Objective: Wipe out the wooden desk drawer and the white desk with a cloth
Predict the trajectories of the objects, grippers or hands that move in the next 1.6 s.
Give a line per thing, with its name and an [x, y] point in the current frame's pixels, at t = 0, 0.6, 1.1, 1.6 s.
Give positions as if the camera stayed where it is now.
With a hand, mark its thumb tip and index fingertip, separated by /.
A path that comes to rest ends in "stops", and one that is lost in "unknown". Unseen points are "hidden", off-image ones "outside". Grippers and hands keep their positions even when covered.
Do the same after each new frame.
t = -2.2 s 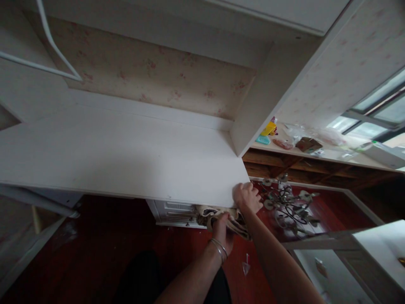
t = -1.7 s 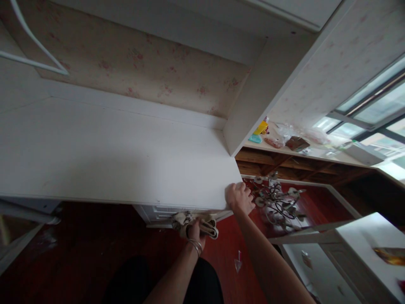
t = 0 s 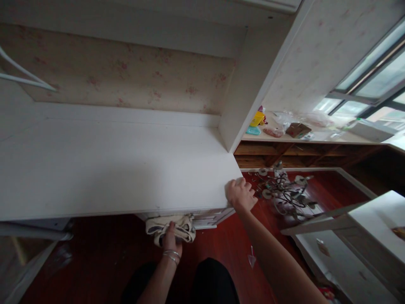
cream patterned cloth: hidden [216, 224] [182, 227] [168, 227]

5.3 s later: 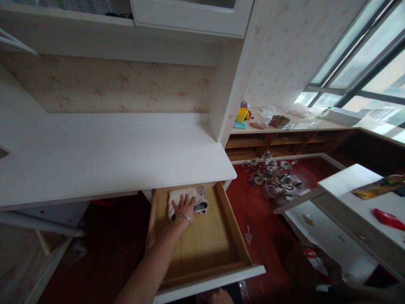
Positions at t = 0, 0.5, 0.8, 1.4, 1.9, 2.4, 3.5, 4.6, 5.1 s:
cream patterned cloth: [188, 202] [199, 201] [201, 204] [218, 239] [213, 249] [178, 228] [209, 207] [177, 212] [177, 201]
left hand: [194, 213]/[194, 198] [203, 216]/[207, 200] [201, 216]/[208, 205] [223, 259]/[220, 246] [208, 270]/[215, 259] [176, 252]/[183, 233] [215, 221]/[216, 211] [174, 228]/[182, 213] [173, 213]/[174, 203]

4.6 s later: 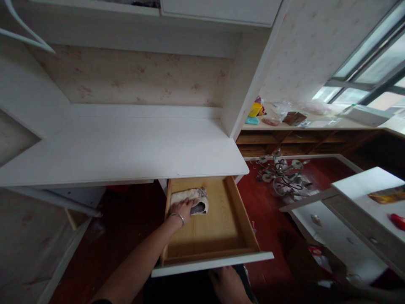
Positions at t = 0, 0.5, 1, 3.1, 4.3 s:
cream patterned cloth: [190, 202] [191, 192] [191, 189] [176, 221] hidden
left hand: [188, 216]/[194, 203] [186, 202]/[187, 193] [198, 185]/[195, 181] [181, 216]/[179, 219] unknown
right hand: [214, 272]/[207, 273] [214, 273]/[210, 279] [216, 274]/[211, 281] [212, 272]/[210, 283] [213, 272]/[209, 279]

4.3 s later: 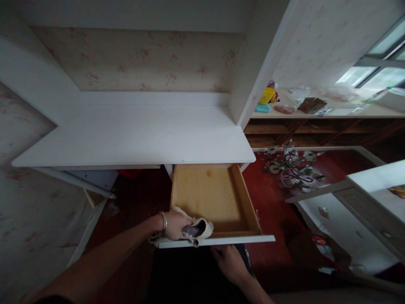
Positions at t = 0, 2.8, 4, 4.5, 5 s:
cream patterned cloth: hidden [176, 214] [176, 233] [239, 232] [204, 223]
wooden drawer with white front: [211, 204] [212, 204] [212, 203] [210, 197] [211, 191]
right hand: [215, 248]/[211, 254] [214, 249]/[210, 256] [214, 246]/[210, 250] [218, 239]/[212, 228] [210, 224]/[205, 220]

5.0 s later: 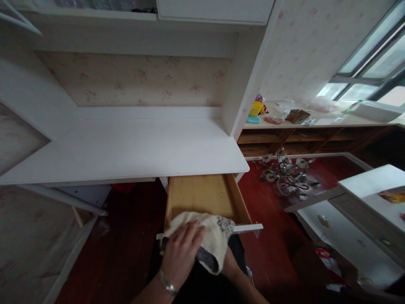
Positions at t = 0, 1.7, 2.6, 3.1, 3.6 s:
cream patterned cloth: [199, 238] [196, 183] [203, 191] [180, 184] [227, 185]
wooden drawer with white front: [205, 203] [197, 157] stops
left hand: [194, 243]/[206, 228] [201, 176]/[200, 176] [205, 186]/[204, 186] [184, 179]/[181, 176] [226, 177]/[228, 177]
right hand: [207, 239]/[202, 235] [233, 164]/[235, 159] stops

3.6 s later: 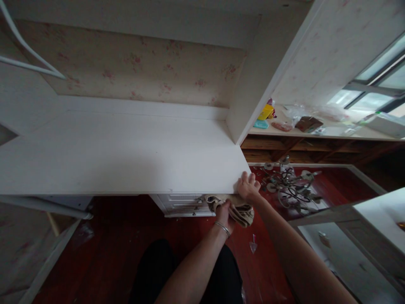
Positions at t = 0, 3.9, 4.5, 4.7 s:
cream patterned cloth: [230, 209] [107, 204] [163, 159] [164, 160]
left hand: [229, 199]/[232, 198] [133, 202]/[122, 196] [160, 175]/[171, 162] [163, 179]/[174, 164]

